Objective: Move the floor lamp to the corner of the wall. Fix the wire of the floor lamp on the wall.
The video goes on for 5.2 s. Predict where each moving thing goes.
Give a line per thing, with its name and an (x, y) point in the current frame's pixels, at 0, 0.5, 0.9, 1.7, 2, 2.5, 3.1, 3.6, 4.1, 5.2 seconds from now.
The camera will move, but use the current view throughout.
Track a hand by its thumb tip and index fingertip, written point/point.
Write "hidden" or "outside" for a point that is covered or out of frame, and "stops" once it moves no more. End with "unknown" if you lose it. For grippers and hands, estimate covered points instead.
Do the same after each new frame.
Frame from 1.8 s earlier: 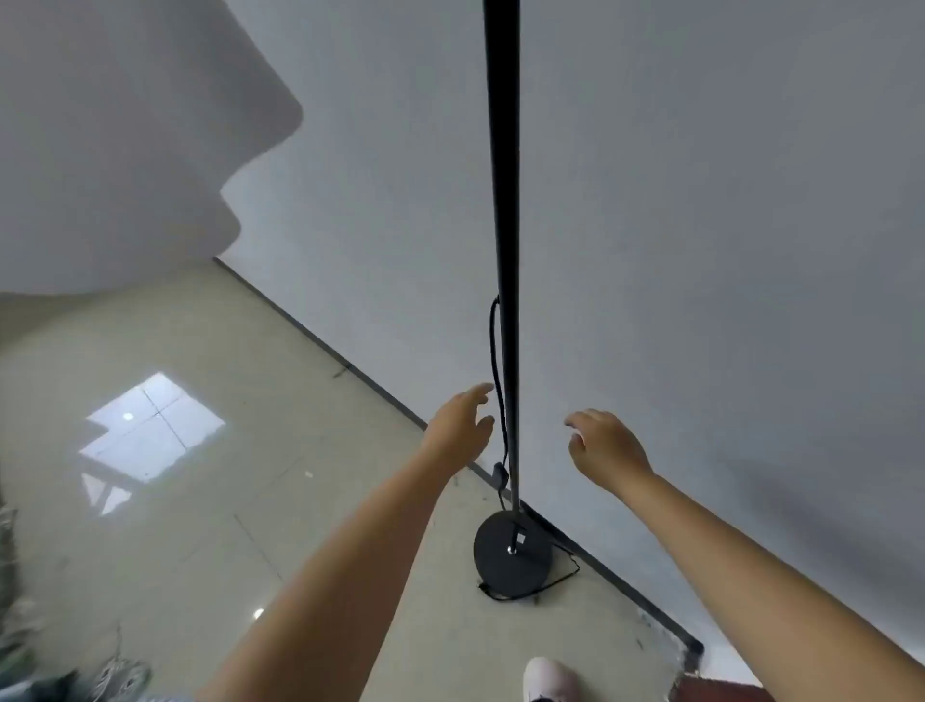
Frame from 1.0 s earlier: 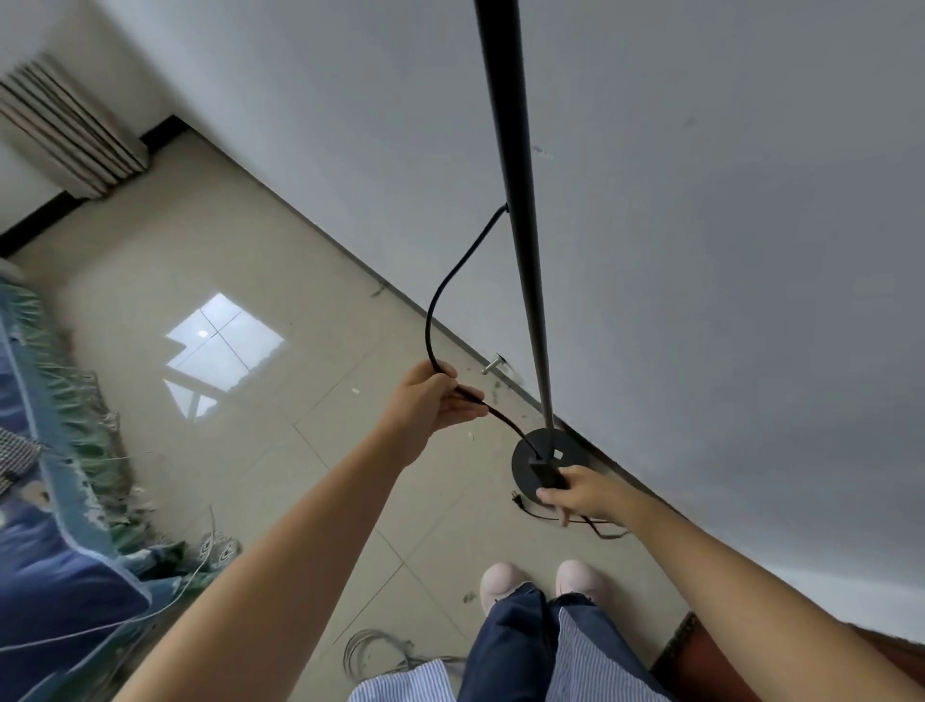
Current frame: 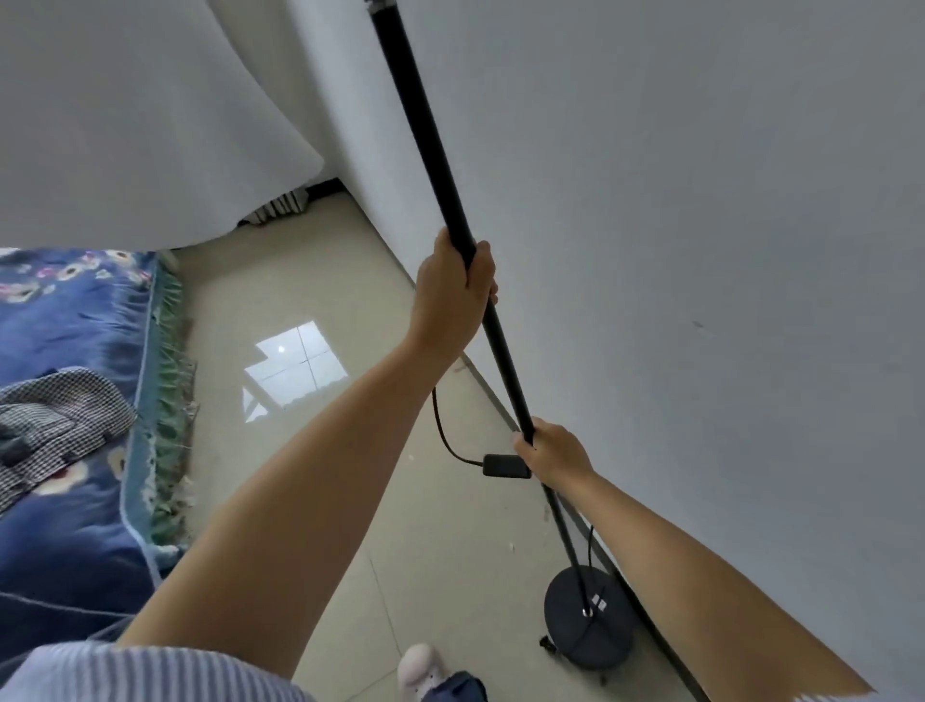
black floor lamp with white shade: (484, 307) (220, 214) (155, 131) (134, 38) (164, 37) (185, 24) (225, 21) (232, 22) (228, 15) (238, 17)
black power cord with inline switch: (506, 466) (318, 356) (245, 251) (195, 120) (211, 106) (220, 83) (247, 70) (251, 67) (254, 57) (264, 43)
left hand: (475, 241)/(483, 257) (193, 168)/(186, 175) (130, 89)/(125, 93) (108, 4)/(110, 7) (142, 6)/(146, 11) (174, 1)/(176, 5) outside outside outside outside
right hand: (516, 434)/(521, 447) (324, 336)/(329, 331) (249, 241)/(251, 232) (197, 115)/(197, 110) (210, 101)/(212, 99) (221, 81)/(221, 76) (246, 65)/(249, 69) (249, 60)/(252, 65) (253, 58)/(257, 55) (263, 43)/(267, 46)

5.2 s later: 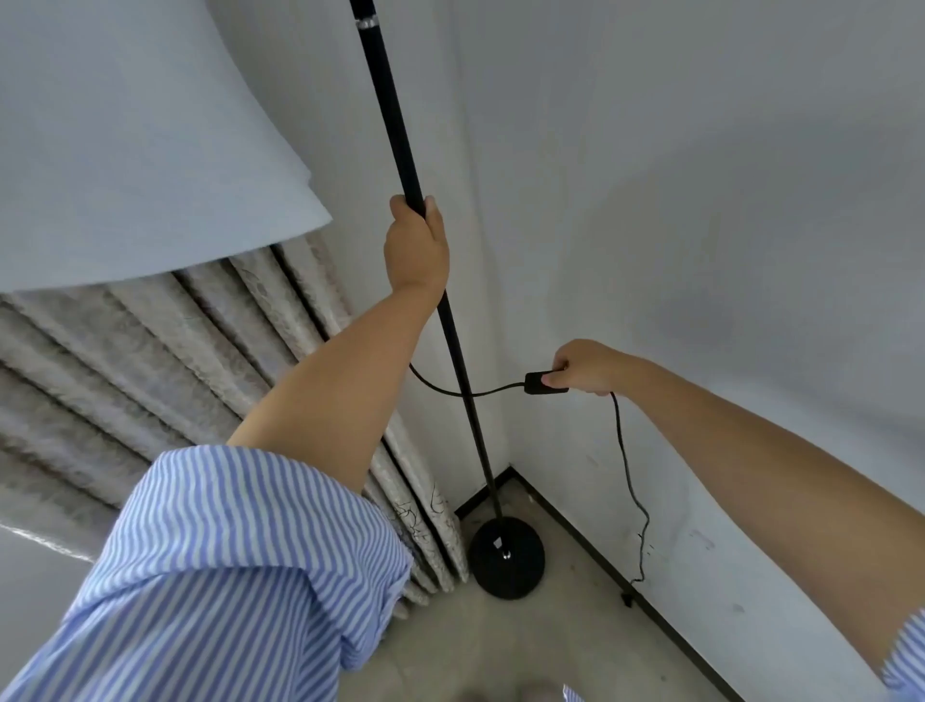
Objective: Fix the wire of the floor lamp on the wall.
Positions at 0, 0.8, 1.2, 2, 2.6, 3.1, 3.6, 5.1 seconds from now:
black floor lamp with white shade: (444, 307) (425, 361) stops
black power cord with inline switch: (546, 382) (583, 473) (642, 601) (620, 552) (590, 493) (592, 471) (597, 469) (605, 479)
left hand: (420, 196)/(412, 206) (452, 461)/(447, 425) (516, 566)/(522, 509) (564, 520)/(574, 504) (571, 485)/(563, 479) (571, 459)/(566, 462) (558, 458)/(559, 471) (562, 461)/(567, 470)
right hand: (542, 380)/(554, 387) (588, 468)/(593, 484) (649, 645)/(635, 618) (660, 586)/(657, 604) (607, 503)/(603, 504) (604, 476)/(609, 472) (616, 472)/(623, 471) (633, 492)/(631, 487)

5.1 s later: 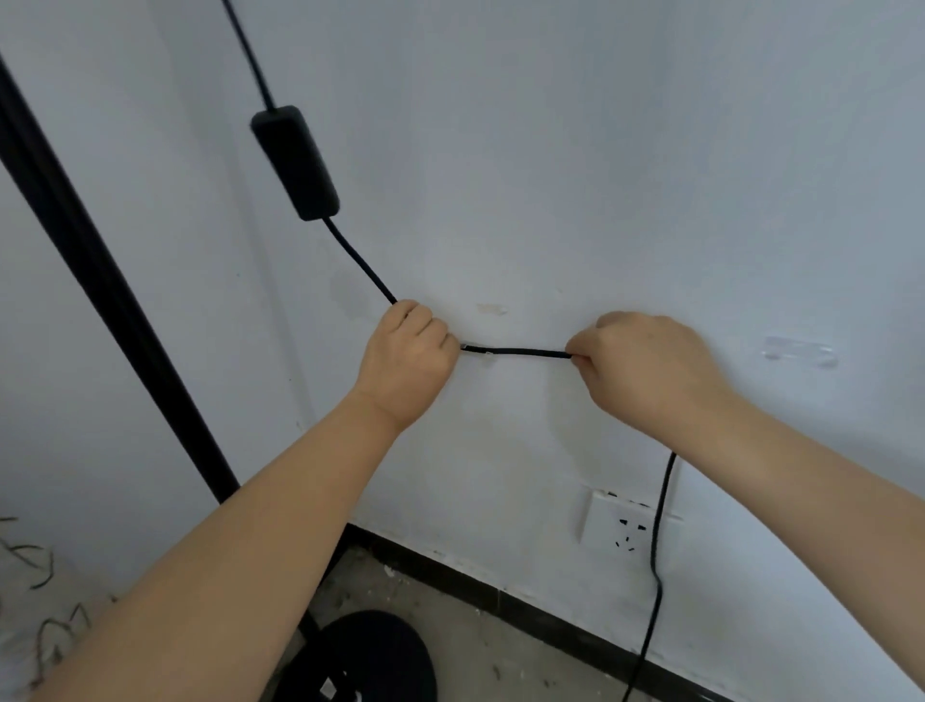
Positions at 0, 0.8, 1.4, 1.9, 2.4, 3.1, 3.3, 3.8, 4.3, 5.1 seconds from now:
black power cord with inline switch: (516, 352) (666, 443) (742, 360) (751, 347) (842, 369) (841, 386) (835, 402) (860, 443) (850, 435) (813, 531)
left hand: (414, 355)/(430, 376) (609, 421)/(623, 421) (691, 353)/(668, 368) (716, 330)/(694, 333) (793, 364)/(795, 356) (911, 525)/(919, 528) (882, 541)/(909, 550) (872, 522)/(916, 539) (897, 509)/(919, 557) (649, 620)/(654, 607)
right hand: (586, 343)/(573, 349) (727, 477)/(703, 487) (862, 337)/(849, 342) (869, 289)/(849, 296) outside outside (913, 625)/outside outside outside/(918, 620) (754, 598)/(746, 619)

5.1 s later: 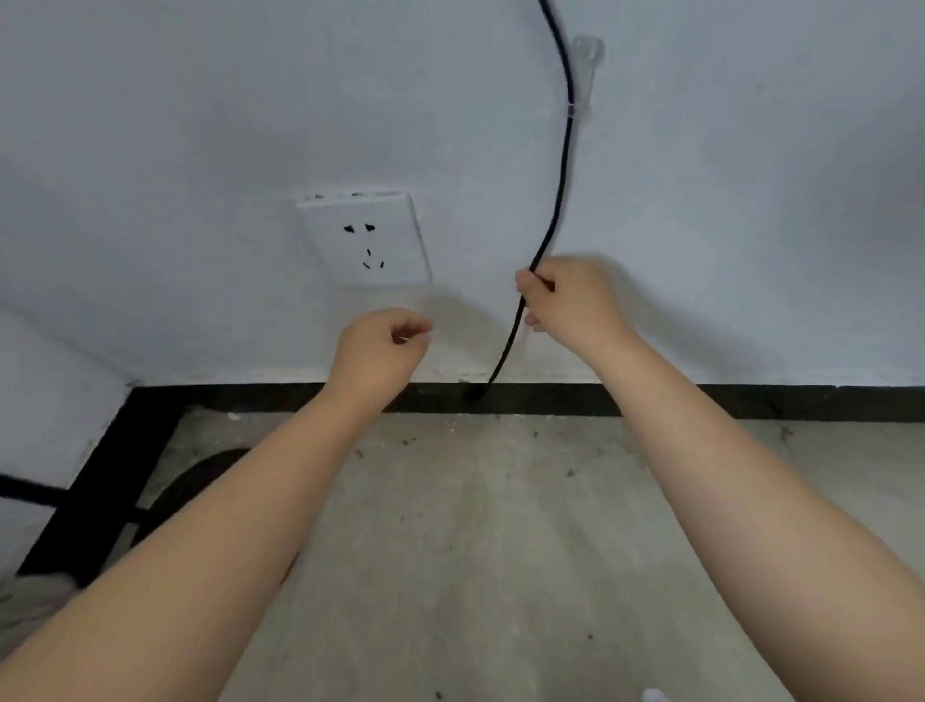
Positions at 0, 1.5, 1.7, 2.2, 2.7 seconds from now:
black power cord with inline switch: (564, 166) (520, 265) (520, 263) (521, 260) (547, 246)
left hand: (422, 332)/(431, 320) (394, 386)/(402, 388) (391, 374)/(401, 384) (398, 365)/(402, 371) (390, 374)/(378, 374)
right hand: (519, 267)/(524, 296) (457, 333)/(455, 345) (460, 325)/(457, 336) (467, 322)/(461, 347) (483, 354)/(472, 366)

